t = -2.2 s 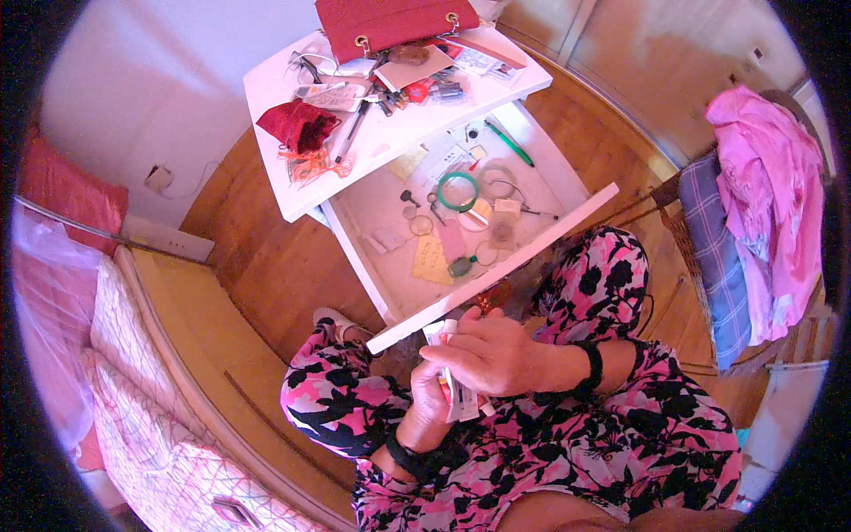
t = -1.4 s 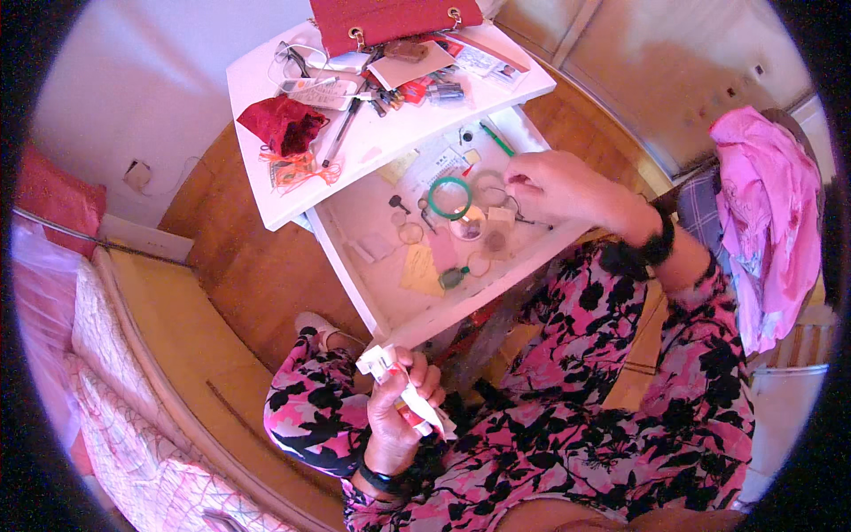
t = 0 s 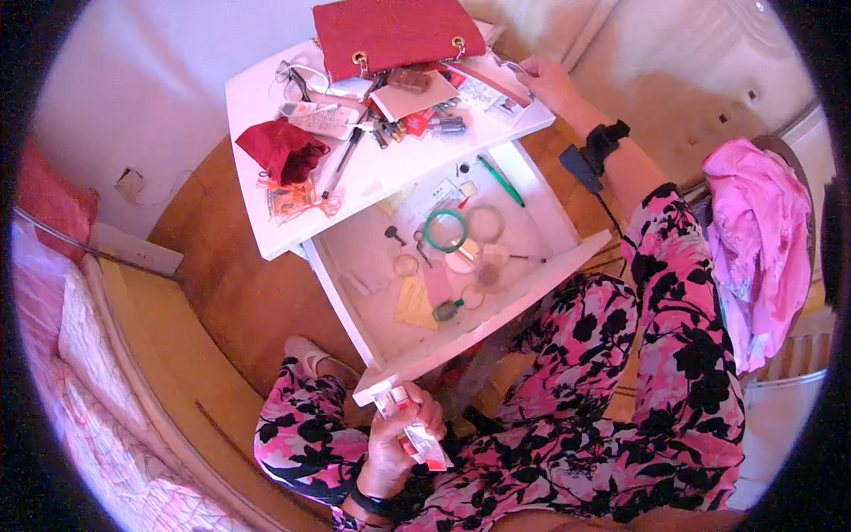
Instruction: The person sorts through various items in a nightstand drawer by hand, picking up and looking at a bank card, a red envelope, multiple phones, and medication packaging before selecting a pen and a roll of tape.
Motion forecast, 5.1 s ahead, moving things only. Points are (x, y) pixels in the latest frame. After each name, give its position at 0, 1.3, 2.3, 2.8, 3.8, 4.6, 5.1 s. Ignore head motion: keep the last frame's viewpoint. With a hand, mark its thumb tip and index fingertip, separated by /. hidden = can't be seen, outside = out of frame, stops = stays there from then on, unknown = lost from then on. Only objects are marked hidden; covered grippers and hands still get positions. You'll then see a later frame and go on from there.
bunch of white and red ointment tubes: (414, 428) (409, 424) (416, 431) (416, 429) (422, 430) (442, 415) (454, 423)
green pen: (501, 181) (501, 181) (501, 181) (493, 174) (486, 201) (455, 326) (456, 348)
thin metal bracelet: (516, 68) (492, 78) stops
left hand: (408, 410)/(417, 399) (419, 418)/(426, 408) (421, 415)/(427, 405) (424, 416)/(430, 405) (431, 416)/(437, 404) (451, 395)/(458, 388) (456, 416)/(462, 407)
right hand: (518, 73)/(521, 74) (525, 261)/(522, 251) (473, 82)/(475, 78) (511, 222)/(506, 206) (483, 201)/(453, 165) (458, 334)/(448, 309) (465, 354)/(455, 329)

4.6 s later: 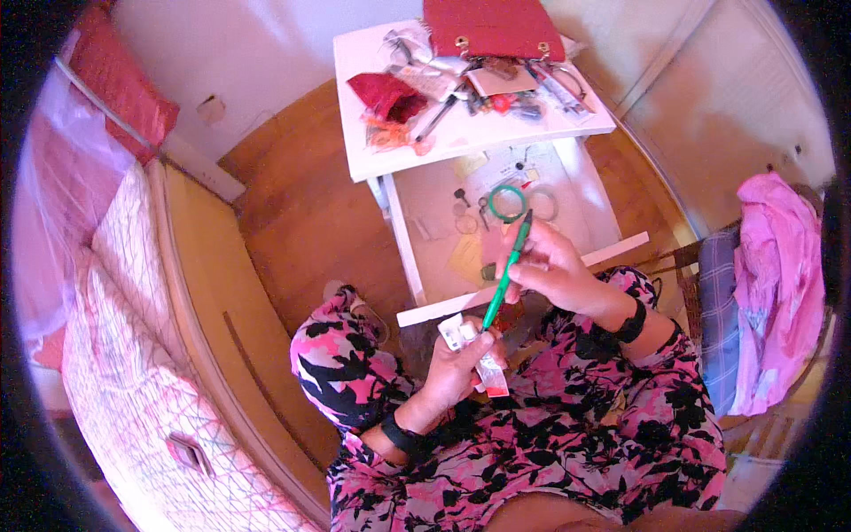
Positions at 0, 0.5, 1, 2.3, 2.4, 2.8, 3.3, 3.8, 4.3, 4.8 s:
bunch of white and red ointment tubes: (473, 354) (483, 361) (486, 358) (465, 363) (465, 363) (462, 362) (462, 363) (462, 361) (461, 367) (453, 366)
green pen: (507, 271) (506, 292) (539, 231) (522, 165) (522, 166) (526, 164) (526, 164) (522, 164) (549, 76) (536, 79)
left hand: (487, 334)/(494, 332) (488, 353)/(493, 351) (498, 346)/(498, 346) (484, 363)/(485, 358) (483, 363)/(486, 357) (478, 360)/(481, 360) (479, 359)/(481, 358) (477, 359)/(479, 358) (476, 363)/(479, 362) (467, 361)/(471, 359)
right hand: (511, 271)/(508, 248) (513, 292)/(508, 270) (538, 223)/(519, 205) (508, 172)/(511, 175) (510, 171)/(513, 172) (512, 172)/(513, 174) (512, 171)/(515, 171) (510, 170)/(514, 170) (546, 90)/(562, 91) (517, 173)/(518, 167)

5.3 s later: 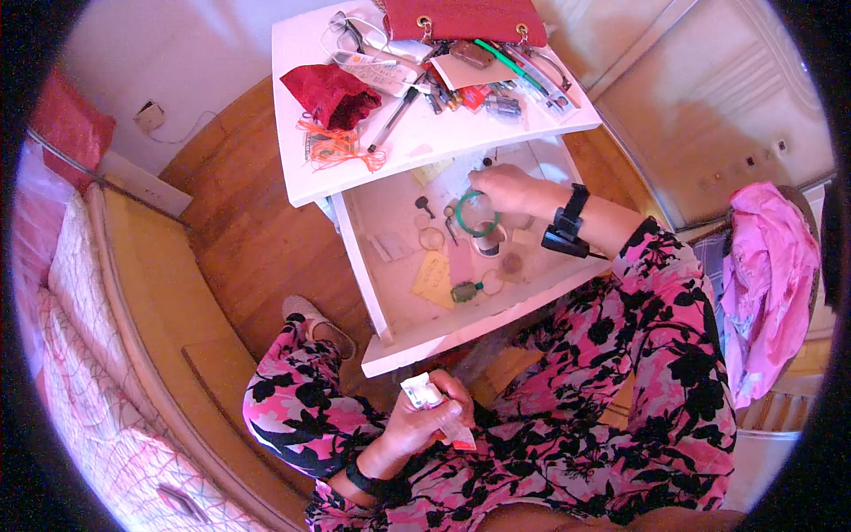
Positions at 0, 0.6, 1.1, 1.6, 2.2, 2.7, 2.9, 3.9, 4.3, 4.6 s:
bunch of white and red ointment tubes: (437, 410) (438, 409) (439, 410) (458, 418) (287, 423) (289, 399) (288, 402) (278, 422) (291, 406) (292, 406)
green ring-shaped bangle: (477, 213) (517, 208) (532, 205) (498, 388) (290, 389) (287, 352) (289, 352) (278, 371) (294, 353) (294, 353)
whitish roll of tape: hidden hidden hidden (504, 396) (298, 388) (284, 343) (283, 348) (264, 379) (280, 359) (283, 362)
dark green key fob: (464, 291) (464, 291) (464, 291) (464, 291) (464, 291) (463, 295) (463, 293) (439, 56) stops
small brown trinket: hidden hidden hidden hidden (441, 211) (441, 211) (441, 211) (441, 211) (451, 211) (460, 211)
left hand: (455, 405)/(457, 400) (456, 403)/(457, 397) (457, 402)/(464, 389) (476, 406)/(485, 389) (278, 446)/(284, 437) (259, 387)/(264, 377) (264, 391)/(268, 372) (254, 412)/(259, 392) (269, 391)/(275, 371) (271, 391)/(276, 371)
right hand: (482, 198)/(482, 184) (525, 197)/(525, 188) (542, 196)/(540, 186) (510, 377)/(505, 353) (484, 287)/(476, 269) (479, 286)/(470, 280) (482, 282)/(476, 277) (440, 182)/(435, 172) (465, 216)/(450, 209) (467, 215)/(450, 209)

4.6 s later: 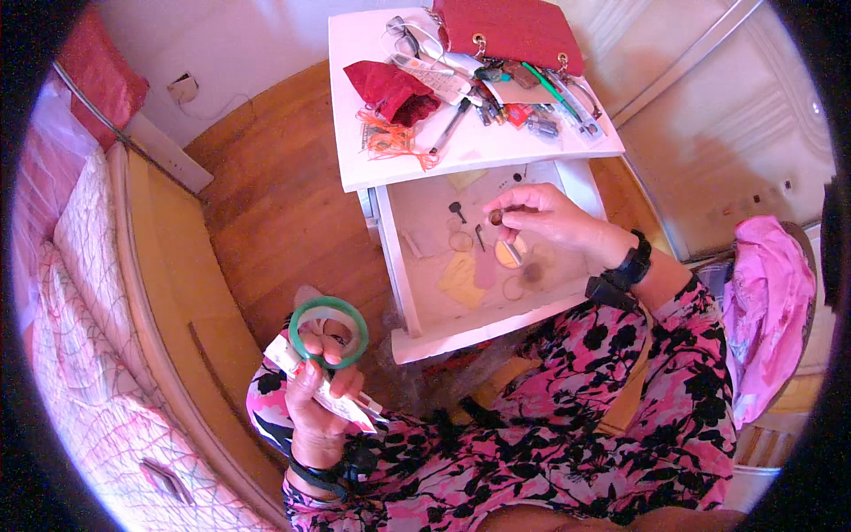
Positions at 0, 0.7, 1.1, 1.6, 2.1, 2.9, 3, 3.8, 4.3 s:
small brown trinket: (496, 217) (574, 77) (507, 112) hidden hidden hidden hidden hidden hidden
right hand: (504, 221)/(487, 214) (585, 97)/(574, 84) (524, 138)/(516, 127) (532, 219)/(520, 201) (535, 178)/(537, 150) (542, 149)/(543, 132) (543, 148)/(546, 131) (538, 156)/(539, 163) (548, 160)/(541, 166)

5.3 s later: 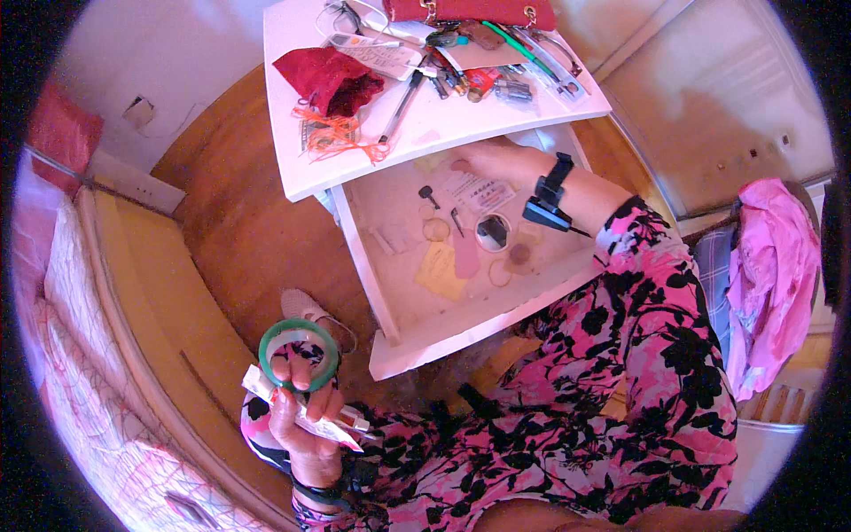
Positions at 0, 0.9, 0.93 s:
right hand: (451, 152)/(444, 143) (451, 171)/(453, 148) (452, 171)/(455, 148)

